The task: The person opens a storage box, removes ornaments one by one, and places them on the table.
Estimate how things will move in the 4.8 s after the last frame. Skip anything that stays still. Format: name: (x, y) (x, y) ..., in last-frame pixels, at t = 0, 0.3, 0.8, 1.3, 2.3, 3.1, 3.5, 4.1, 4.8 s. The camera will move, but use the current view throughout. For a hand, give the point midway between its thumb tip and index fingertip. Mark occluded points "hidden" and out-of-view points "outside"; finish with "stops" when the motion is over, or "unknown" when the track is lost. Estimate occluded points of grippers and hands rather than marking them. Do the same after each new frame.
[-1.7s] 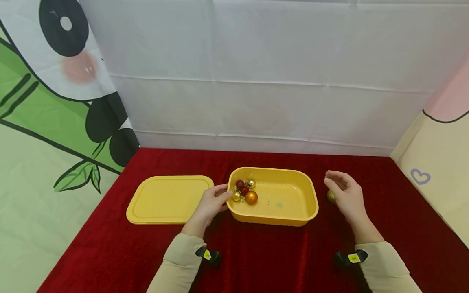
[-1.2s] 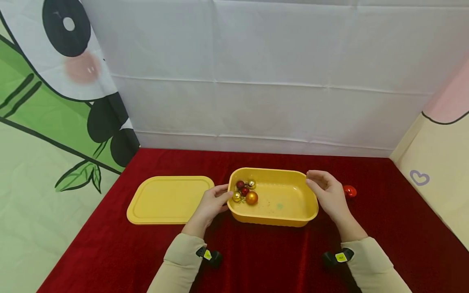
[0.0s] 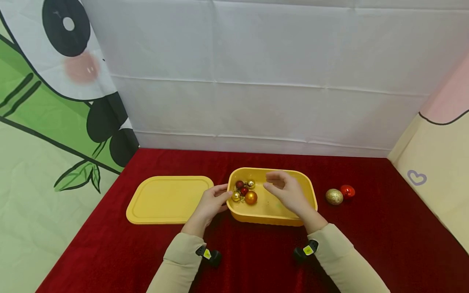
orange-gold ball ornament: (251, 198) (251, 198) (251, 198) (251, 197) (251, 195) (255, 187) (263, 183) (278, 183) (299, 177)
right hand: (258, 179) (250, 180) (246, 186) (243, 190) (243, 194) (249, 186) (256, 182) (271, 182) (293, 176)

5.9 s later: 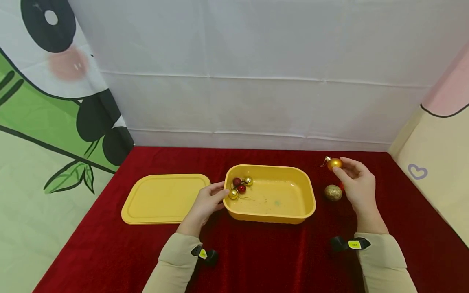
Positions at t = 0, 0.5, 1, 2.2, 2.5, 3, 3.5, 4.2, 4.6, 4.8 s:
orange-gold ball ornament: (335, 164) (351, 163) (359, 165) (361, 180) (361, 184) (354, 186) stops
right hand: (328, 163) (343, 162) (352, 163) (355, 179) (353, 181) (353, 181) (354, 173) (338, 169) (324, 168) (317, 168)

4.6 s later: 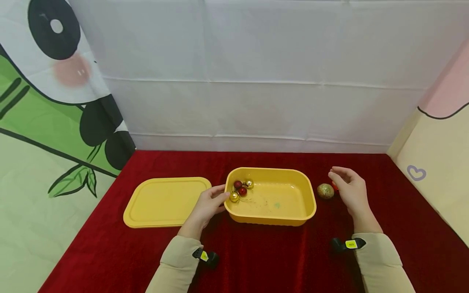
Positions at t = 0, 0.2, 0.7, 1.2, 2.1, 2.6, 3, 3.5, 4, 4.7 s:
right hand: (323, 170) (317, 169) (303, 170) (292, 173) (260, 179) (249, 180) (240, 182) (233, 191) (231, 197) (228, 201)

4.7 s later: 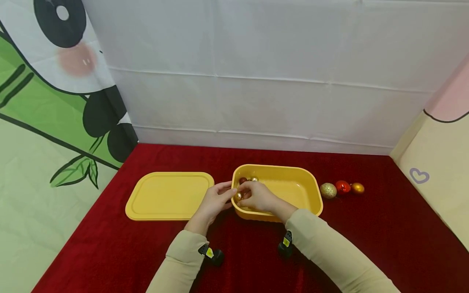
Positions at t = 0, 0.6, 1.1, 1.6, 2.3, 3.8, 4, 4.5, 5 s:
small shiny gold ornament: (238, 196) (247, 188) (257, 185) (269, 183) (283, 184) (337, 174) (346, 173) (365, 172) (370, 178)
right hand: (231, 197) (239, 189) (249, 187) (260, 183) (275, 185) (328, 172) (335, 172) (354, 171) (358, 176)

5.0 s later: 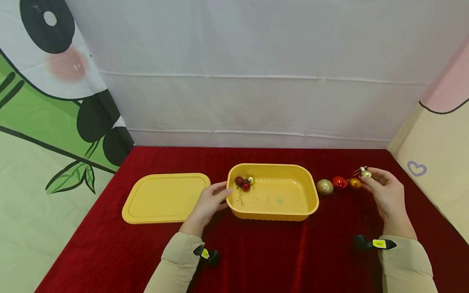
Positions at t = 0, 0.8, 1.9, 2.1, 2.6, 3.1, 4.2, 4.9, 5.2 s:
small shiny gold ornament: (366, 174) (360, 187) (353, 193) stops
right hand: (354, 173) (349, 187) (345, 193) (346, 191) (347, 181) (340, 178) (317, 177) (307, 176) (300, 176)

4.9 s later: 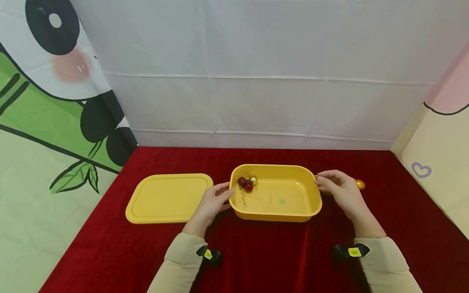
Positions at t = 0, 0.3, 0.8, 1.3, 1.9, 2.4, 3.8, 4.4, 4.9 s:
small shiny dark red ornament: (248, 186) (248, 186) (248, 186) (248, 186) (248, 186) (248, 186) hidden (239, 185) (238, 189)
right hand: (310, 177) (303, 176) (286, 177) (271, 178) (256, 177) (247, 173) (234, 178) (231, 184) (231, 191)

